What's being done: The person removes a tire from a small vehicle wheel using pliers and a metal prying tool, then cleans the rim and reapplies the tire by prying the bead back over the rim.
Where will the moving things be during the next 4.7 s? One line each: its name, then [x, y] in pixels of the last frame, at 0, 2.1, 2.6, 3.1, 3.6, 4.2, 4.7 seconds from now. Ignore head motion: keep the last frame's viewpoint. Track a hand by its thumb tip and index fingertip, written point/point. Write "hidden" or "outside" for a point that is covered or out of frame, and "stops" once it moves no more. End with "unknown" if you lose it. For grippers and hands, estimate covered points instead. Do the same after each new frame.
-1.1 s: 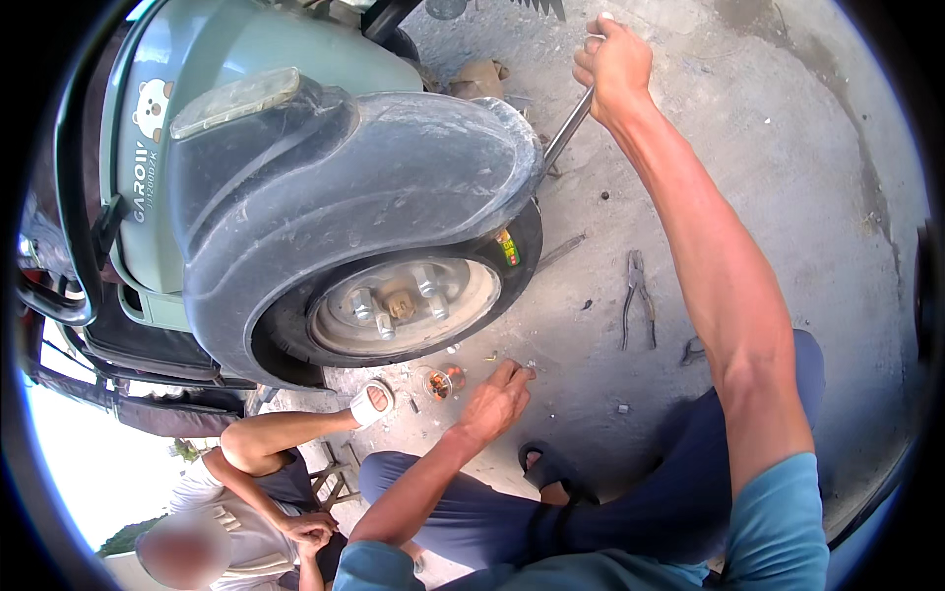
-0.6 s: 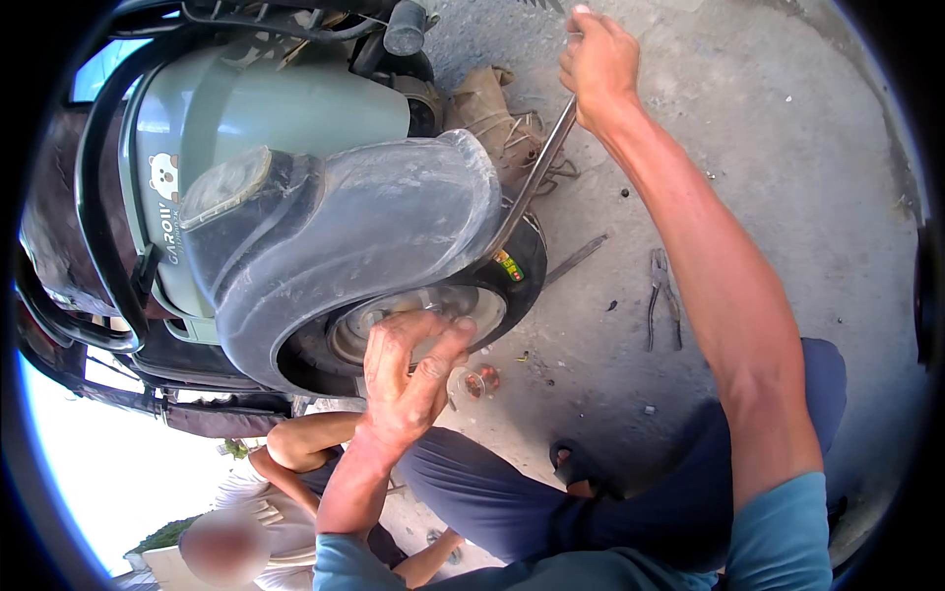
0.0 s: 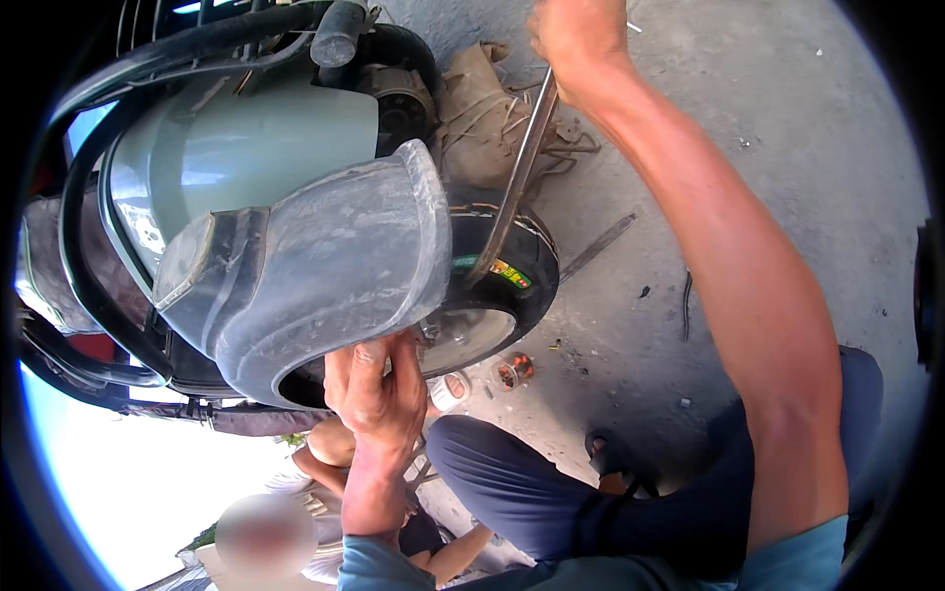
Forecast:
shiny steel tire lever: [524, 163] hidden [505, 185] [501, 170] [485, 183] [473, 189] [503, 201]
brass valve stem: hidden hidden [442, 285] hidden hidden [445, 325] hidden
left hand: [396, 327]/[398, 309] [415, 304]/[439, 281] [396, 308]/[416, 284] [412, 319]/[443, 291] [416, 314]/[449, 286] [430, 327]/[438, 278] [439, 304]/[428, 268]

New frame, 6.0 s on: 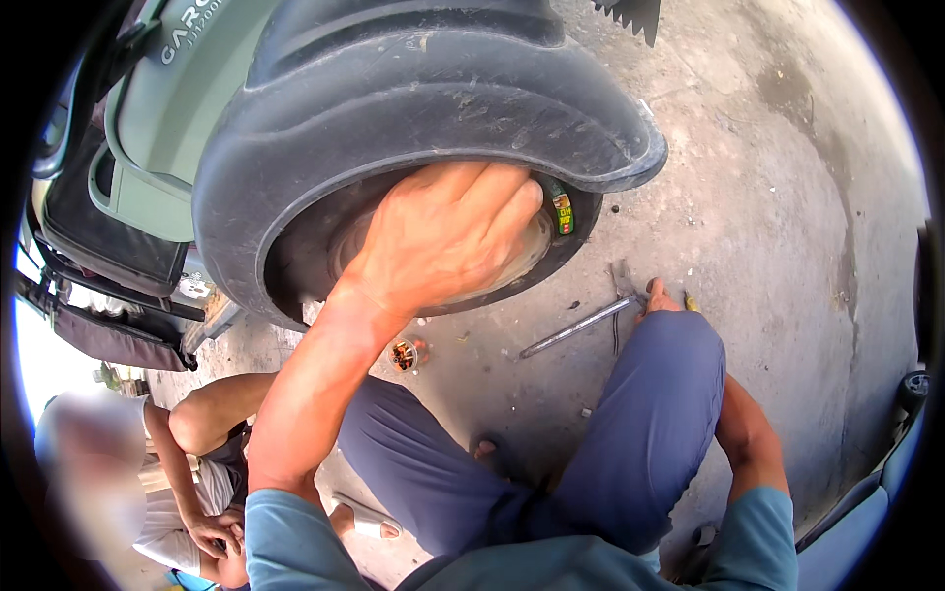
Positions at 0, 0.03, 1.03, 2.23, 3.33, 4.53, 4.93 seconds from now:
metal pliers: [622, 291] [622, 291] [526, 320] [577, 257] [570, 240] [434, 318] [421, 321]
wheel with black tire: [436, 244] [434, 245] [453, 241] [445, 250] [427, 257] [409, 293] [395, 310]
left hand: [488, 215]/[518, 188] [487, 215]/[519, 187] [461, 222]/[519, 167] [438, 223]/[492, 181] [405, 222]/[448, 195] [440, 203]/[457, 194] [420, 213]/[423, 203]
right hand: [643, 316]/[653, 294] [647, 315]/[656, 296] [547, 352]/[504, 333] [566, 288]/[588, 302] [575, 282]/[597, 288] [532, 318]/[532, 351] [518, 330]/[495, 313]

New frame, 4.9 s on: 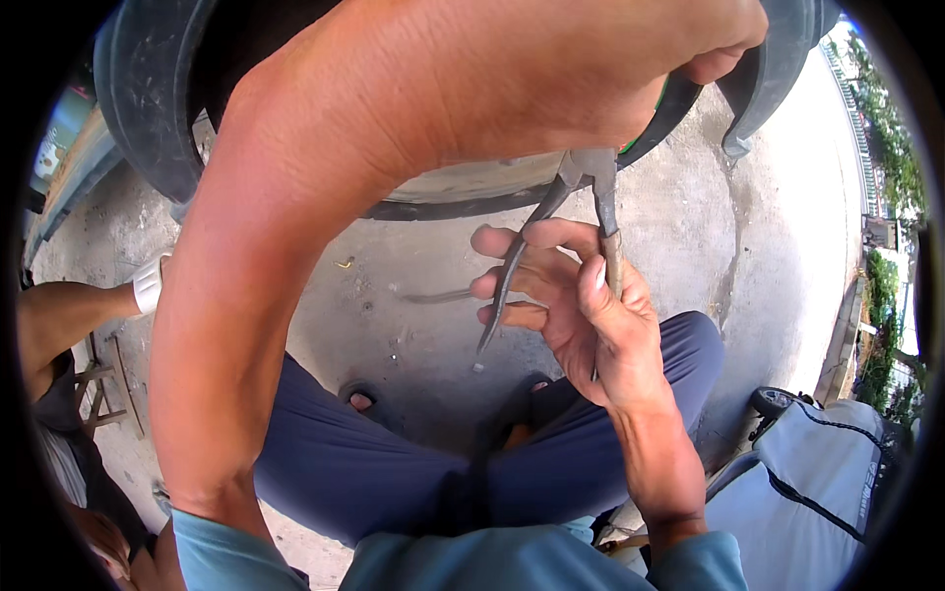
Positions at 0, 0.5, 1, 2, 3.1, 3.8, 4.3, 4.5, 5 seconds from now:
shiny steel tire lever: [443, 295] [443, 295] [443, 295] [475, 290] [669, 217] [572, 228] [504, 210] [511, 215] [581, 258]
metal pliers: [579, 199] [616, 188] [614, 199] [454, 358] stops
wheel with black tire: [458, 170] [467, 150] [437, 132] [544, 93] [537, 110] [515, 119] [420, 143] [434, 141] [441, 136]
left hand: [657, 59]/[705, 61] [615, 38]/outside [631, 33]/[636, 0] [541, 29]/[627, 22] [526, 74]/[560, 46] [485, 127]/[542, 82] [333, 200]/[286, 154] [341, 196]/[301, 146] [336, 179]/[277, 134]
right hand: [605, 255]/[529, 227] [649, 247]/[617, 280] [637, 258]/[603, 282] [470, 297]/[467, 282] [702, 238]/[667, 221] [549, 310]/[547, 289] [437, 252]/[447, 248] [451, 247]/[463, 241] [550, 318]/[540, 331]

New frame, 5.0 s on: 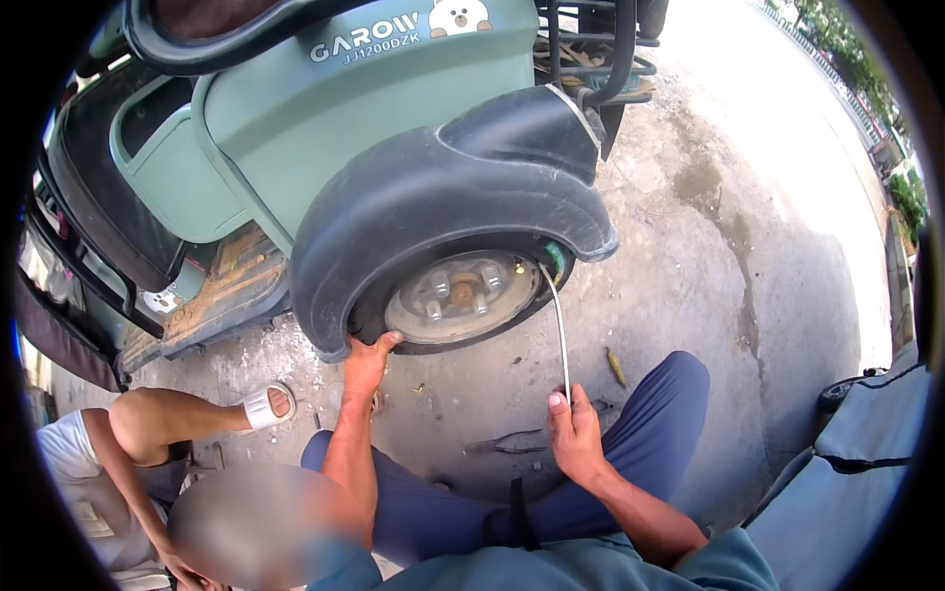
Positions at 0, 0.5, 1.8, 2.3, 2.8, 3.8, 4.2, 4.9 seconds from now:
shiny steel tire lever: [564, 349] [588, 350] [606, 327] [619, 310] [541, 356] stops
wheel with black tire: [461, 293] [465, 281] [480, 296] [477, 293] [454, 294] [405, 274] [403, 285] [474, 287]
left hand: [402, 332]/[356, 305] [402, 329]/[354, 300] [407, 333]/[376, 295] [406, 332]/[374, 296] [430, 345]/[395, 326] [372, 329]/[347, 313] [372, 338]/[350, 314] [397, 354]/[372, 324]
right hand: [551, 392]/[551, 404] [590, 366]/[593, 395] [603, 354]/[612, 366] [633, 330]/[642, 348] [534, 288]/[585, 242] [756, 385]/[746, 377] [703, 421]/[703, 419] [625, 394]/[648, 372]

